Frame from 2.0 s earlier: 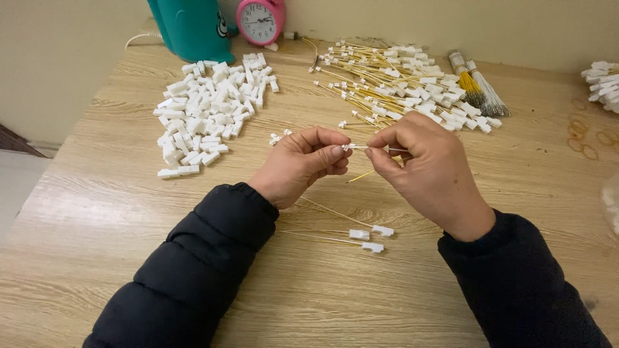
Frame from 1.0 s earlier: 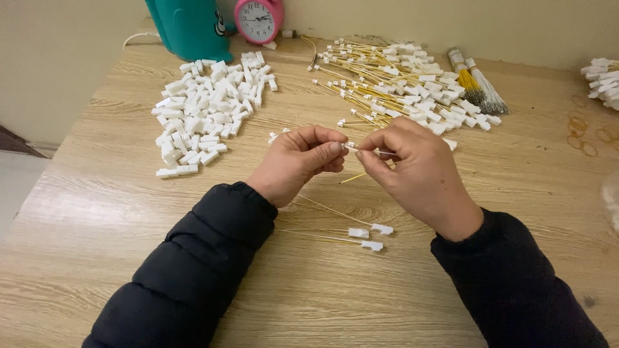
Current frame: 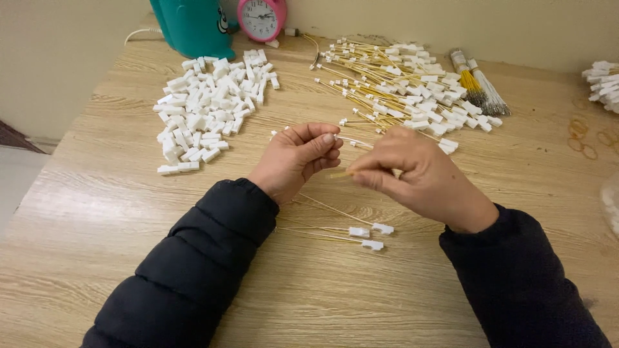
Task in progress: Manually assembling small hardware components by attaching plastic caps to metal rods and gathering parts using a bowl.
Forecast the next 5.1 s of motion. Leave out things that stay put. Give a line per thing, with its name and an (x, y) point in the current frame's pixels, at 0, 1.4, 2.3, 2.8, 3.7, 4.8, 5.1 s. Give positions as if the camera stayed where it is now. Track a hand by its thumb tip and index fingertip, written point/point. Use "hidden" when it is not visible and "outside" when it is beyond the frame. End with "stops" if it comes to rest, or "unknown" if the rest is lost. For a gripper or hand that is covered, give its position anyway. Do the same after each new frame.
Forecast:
yellow and white wire pair with white plug: (348, 216) (348, 216) (348, 216) (348, 216) (348, 216) (386, 172) (368, 169)
tiny white connector cap: (337, 137) (346, 146) (347, 144) (352, 147) (350, 138) stops
left hand: (329, 139)/(336, 133) (338, 147)/(343, 142) (339, 145)/(345, 139) (342, 150)/(347, 144) (340, 159)/(338, 135) (333, 156)/(338, 151) (325, 156)/(329, 144)
right hand: (355, 180)/(350, 181) (369, 151)/(372, 161) (359, 151)/(369, 158) (357, 152)/(363, 159) (375, 206)/(378, 183) (419, 188)/(423, 190) (409, 170)/(403, 168)

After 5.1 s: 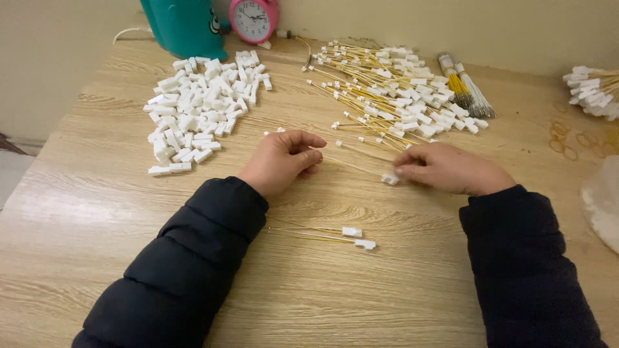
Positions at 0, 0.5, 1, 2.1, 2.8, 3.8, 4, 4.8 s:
yellow and white wire pair with white plug: (360, 168) (355, 159) (383, 141) (371, 150) (373, 138) stops
left hand: (318, 156)/(322, 144) (320, 153)/(320, 135) (270, 113)/(274, 106) (312, 158)/(310, 148) (320, 136)/(317, 125) (324, 142)/(322, 136) (322, 142)/(322, 137) (316, 137)/(318, 132)
right hand: (399, 170)/(394, 167) (356, 141)/(351, 139) (352, 125)/(351, 135) (341, 151)/(337, 148) (355, 137)/(352, 136) (352, 140)/(350, 144) (346, 141)/(348, 139) (340, 157)/(336, 148)

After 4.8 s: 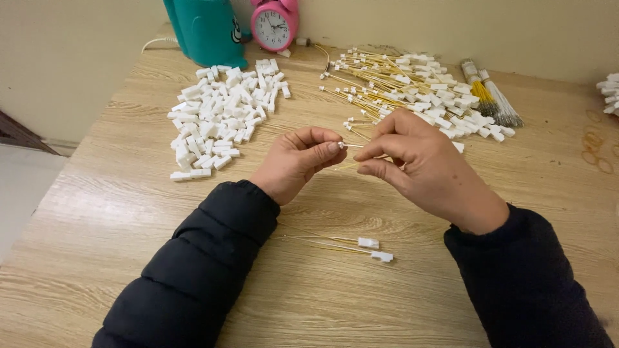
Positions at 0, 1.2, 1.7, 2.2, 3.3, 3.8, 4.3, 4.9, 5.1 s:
right hand: (360, 169)/(356, 160) (370, 150)/(373, 155) (370, 145)/(374, 153) (357, 148)/(372, 148) (362, 146)/(367, 150) (361, 146)/(368, 152) (360, 147)/(367, 157) (362, 147)/(372, 157) (361, 142)/(368, 155)

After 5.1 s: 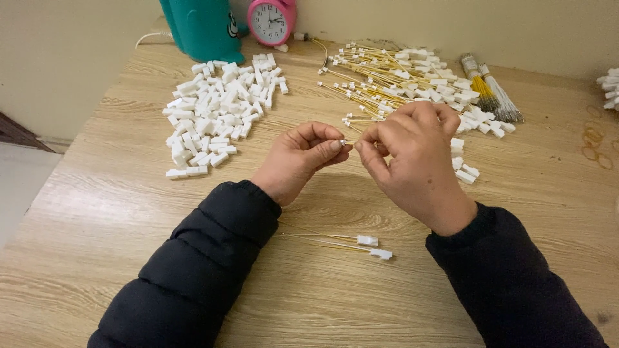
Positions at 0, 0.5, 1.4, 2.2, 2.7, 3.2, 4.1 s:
yellow and white wire pair with white plug: (392, 148) (392, 146) hidden (398, 160) (398, 160) hidden hidden
yellow and white wire pair with white plug: (335, 236) (335, 236) (335, 236) (367, 183) (380, 170) (396, 175) (394, 176)
tiny white connector cap: (342, 142) (344, 142) (367, 142) stops
left hand: (337, 145)/(336, 140) (339, 145)/(338, 139) (344, 162)/(347, 146) (367, 168)/(368, 180) (334, 162)/(331, 170) (335, 148)/(332, 142) (313, 153)/(311, 149)
right hand: (360, 138)/(368, 152) (358, 147)/(364, 150) (372, 186)/(378, 170) (388, 187)/(400, 180) (417, 183)/(424, 185) (356, 168)/(355, 170) (362, 166)/(359, 163)

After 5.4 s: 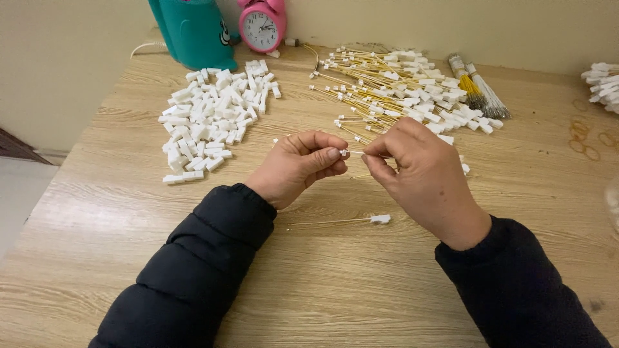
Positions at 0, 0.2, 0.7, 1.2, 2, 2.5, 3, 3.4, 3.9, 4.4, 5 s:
yellow and white wire pair with white plug: (340, 221) (340, 221) (340, 221) (340, 221) (340, 221) (340, 221) (340, 221) (340, 221) (340, 221) (339, 222) (366, 171)
tiny white connector cap: (344, 153) (344, 153) (349, 156) (344, 152) (346, 153) (345, 153) (344, 154) (347, 154) (350, 153) (352, 138) (352, 138)
left hand: (335, 154)/(342, 146) (335, 154)/(341, 145) (340, 156)/(345, 152) (335, 152)/(341, 147) (335, 153)/(341, 148) (337, 153)/(342, 148) (336, 155)/(341, 150) (339, 153)/(344, 150) (343, 153)/(346, 151) (331, 157)/(336, 150) (351, 165)/(349, 179)
right hand: (375, 153)/(372, 163) (374, 153)/(371, 161) (373, 156)/(370, 166) (361, 170)/(352, 167) (363, 158)/(369, 167) (366, 153)/(373, 167) (363, 153)/(371, 161) (365, 152)/(369, 162) (360, 154)/(363, 160) (378, 235)/(383, 215) (403, 171)/(407, 172)

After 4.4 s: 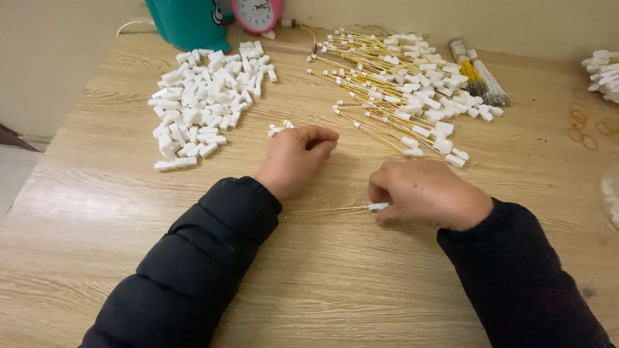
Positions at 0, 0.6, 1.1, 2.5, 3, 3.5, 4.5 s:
yellow and white wire pair with white plug: (338, 210) (367, 157) (358, 167) (396, 157) (386, 165) (400, 145) (402, 143)
left hand: (329, 144)/(335, 136) (351, 152)/(349, 166) (370, 172)/(366, 178) (288, 131)/(293, 122) (306, 141)/(305, 136) (338, 133)/(344, 127) (342, 141)/(350, 133)
right hand: (378, 223)/(382, 203) (404, 158)/(408, 160) (382, 168)/(381, 169) (370, 156)/(374, 158) (357, 159)/(356, 162) (374, 146)/(374, 149) (380, 138)/(381, 147)

